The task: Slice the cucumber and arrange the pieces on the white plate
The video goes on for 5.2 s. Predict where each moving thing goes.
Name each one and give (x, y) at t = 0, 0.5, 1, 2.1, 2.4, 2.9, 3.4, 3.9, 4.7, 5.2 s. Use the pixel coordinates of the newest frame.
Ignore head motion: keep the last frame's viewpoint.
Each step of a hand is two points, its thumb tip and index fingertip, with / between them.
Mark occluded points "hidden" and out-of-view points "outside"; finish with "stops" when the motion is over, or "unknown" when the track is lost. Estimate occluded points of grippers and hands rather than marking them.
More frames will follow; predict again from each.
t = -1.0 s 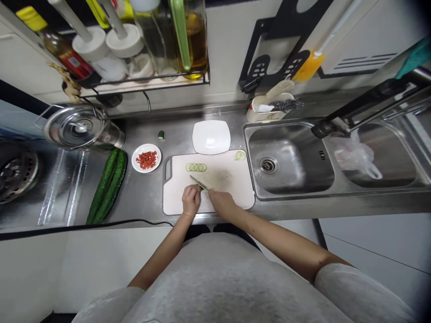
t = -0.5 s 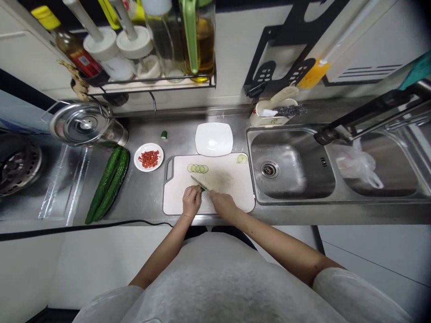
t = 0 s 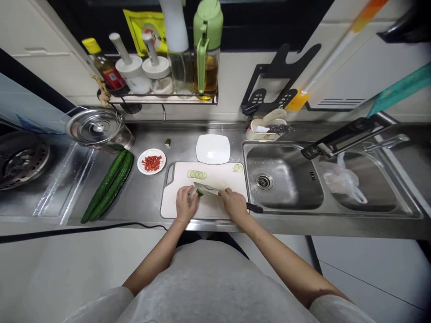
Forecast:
kitchen knife with black handle: (226, 195) (237, 198) (239, 198) (252, 198) (237, 201) (219, 202) (215, 203) (213, 201) (210, 201) (208, 199)
thin cucumber slice: (214, 191) (216, 191) (221, 193) (205, 176) stops
left hand: (196, 194)/(194, 186) (214, 200)/(217, 196) (220, 197)/(224, 197) (203, 171)/(203, 172) (193, 184)/(194, 182) (198, 194)/(200, 191) (200, 195)/(202, 193) (200, 195)/(203, 194) (199, 195)/(200, 199) (199, 195)/(200, 199)
right hand: (226, 197)/(222, 194) (231, 199)/(227, 191) (238, 199)/(235, 192) (251, 199)/(250, 194) (235, 198)/(234, 204) (221, 205)/(222, 205) (218, 208)/(218, 207) (221, 210)/(217, 209) (217, 209)/(214, 209) (214, 207)/(211, 208)

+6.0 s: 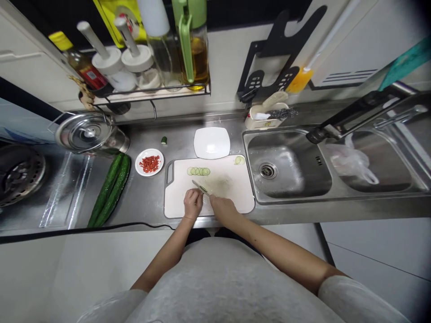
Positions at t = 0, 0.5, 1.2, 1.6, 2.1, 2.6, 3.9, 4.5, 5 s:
kitchen knife with black handle: (209, 195) (208, 194) (209, 193) (208, 192) (208, 191) (221, 191) (267, 192) (262, 190) (249, 191)
thin cucumber slice: hidden hidden hidden hidden hidden (207, 185) (214, 176) (210, 172) (209, 171)
left hand: (201, 193)/(202, 196) (200, 192)/(203, 195) (200, 192)/(202, 194) (200, 192)/(202, 193) (200, 192)/(202, 192) (198, 194)/(196, 190) (213, 173)/(213, 175) (208, 169)/(207, 170) (192, 184)/(192, 182)
right hand: (216, 202)/(213, 202) (215, 201)/(212, 201) (215, 200)/(212, 199) (215, 199)/(212, 199) (215, 198)/(211, 197) (223, 194)/(218, 190) (267, 196)/(265, 186) (262, 195)/(260, 185) (247, 190)/(247, 191)

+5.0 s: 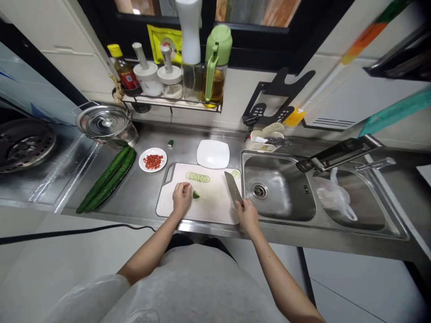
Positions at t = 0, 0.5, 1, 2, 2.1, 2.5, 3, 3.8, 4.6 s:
kitchen knife with black handle: (239, 203) (215, 205) (209, 206) (208, 205) (207, 206) (204, 204) (203, 203) (202, 201) (201, 199)
left hand: (189, 186)/(189, 185) (195, 196)/(197, 194) (196, 198)/(198, 195) stops
right hand: (238, 202)/(237, 203) (215, 207)/(217, 209) (211, 210)/(212, 210) (213, 215)/(210, 213) (212, 214)/(209, 214) (210, 212)/(207, 213) (208, 210)/(205, 210) (207, 209)/(204, 209) (207, 206)/(203, 207)

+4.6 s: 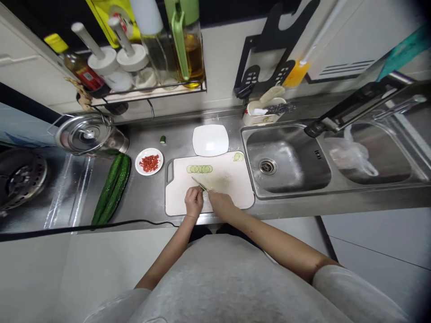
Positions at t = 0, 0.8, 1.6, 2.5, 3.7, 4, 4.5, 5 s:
kitchen knife with black handle: (208, 191) (208, 190) (215, 191) (246, 185) (227, 192) (217, 194) stops
thin cucumber slice: hidden hidden (203, 185) (226, 184) (212, 169) stops
left hand: (200, 190)/(203, 191) (200, 190)/(203, 190) (200, 191)/(199, 187) (224, 187)/(225, 189) (199, 191)/(201, 187) stops
right hand: (215, 198)/(212, 198) (215, 198)/(213, 197) (223, 196)/(219, 195) (246, 190)/(241, 184) (230, 195)/(230, 197) (222, 199)/(222, 199) (221, 201)/(220, 200) (221, 202)/(217, 201)

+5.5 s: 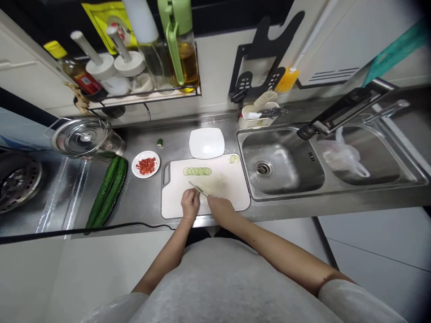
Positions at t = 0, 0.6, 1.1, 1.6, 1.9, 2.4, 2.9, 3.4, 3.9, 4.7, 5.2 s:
kitchen knife with black handle: (206, 196) (206, 194) (206, 194) (205, 194) (206, 194) (206, 193) (205, 193) (216, 194) (233, 192) (260, 196) (260, 191)
thin cucumber slice: hidden hidden hidden hidden hidden hidden hidden (202, 188) (213, 185) (212, 173) (211, 171)
left hand: (197, 193)/(199, 194) (197, 193)/(200, 194) (197, 193)/(200, 194) (196, 192)/(199, 194) (197, 192)/(199, 193) (197, 192)/(199, 192) (196, 192)/(199, 191) (193, 194)/(193, 191) (214, 197)/(214, 187) (212, 172)/(210, 173) (205, 169)/(205, 170)
right hand: (213, 203)/(211, 204) (212, 202)/(209, 202) (212, 202)/(209, 201) (212, 202)/(209, 201) (212, 201)/(209, 201) (212, 199)/(208, 199) (213, 200)/(208, 198) (219, 197)/(213, 191) (230, 194)/(224, 187) (261, 199)/(257, 191) (262, 198)/(258, 189)

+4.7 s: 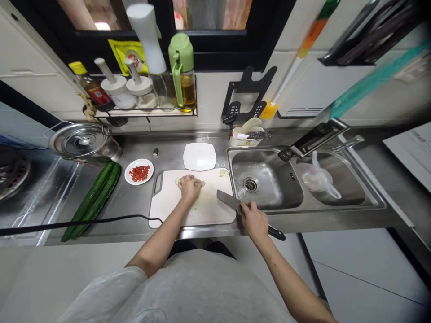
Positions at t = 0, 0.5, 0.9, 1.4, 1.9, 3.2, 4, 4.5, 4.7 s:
kitchen knife with black handle: (244, 208) (244, 204) (234, 200) (233, 201) (232, 200) (235, 206) (208, 211) (202, 213) (201, 213)
cucumber chunk: hidden hidden (183, 203) (157, 182) (158, 180) (156, 185) stops
thin cucumber slice: (202, 184) (201, 182) (201, 182) (201, 182) (201, 182) (202, 182) (187, 198) stops
left hand: (202, 182)/(200, 184) (196, 180)/(195, 181) (186, 205)/(186, 197) (159, 185)/(156, 176) (157, 187)/(158, 173) (201, 181)/(202, 180) (182, 199)/(182, 195) stops
right hand: (245, 212)/(242, 203) (246, 210)/(243, 202) (236, 202)/(234, 196) (233, 203)/(232, 198) (232, 202)/(232, 197) (234, 208)/(233, 211) (211, 216)/(210, 213) (207, 219)/(203, 216) (207, 219)/(203, 216)

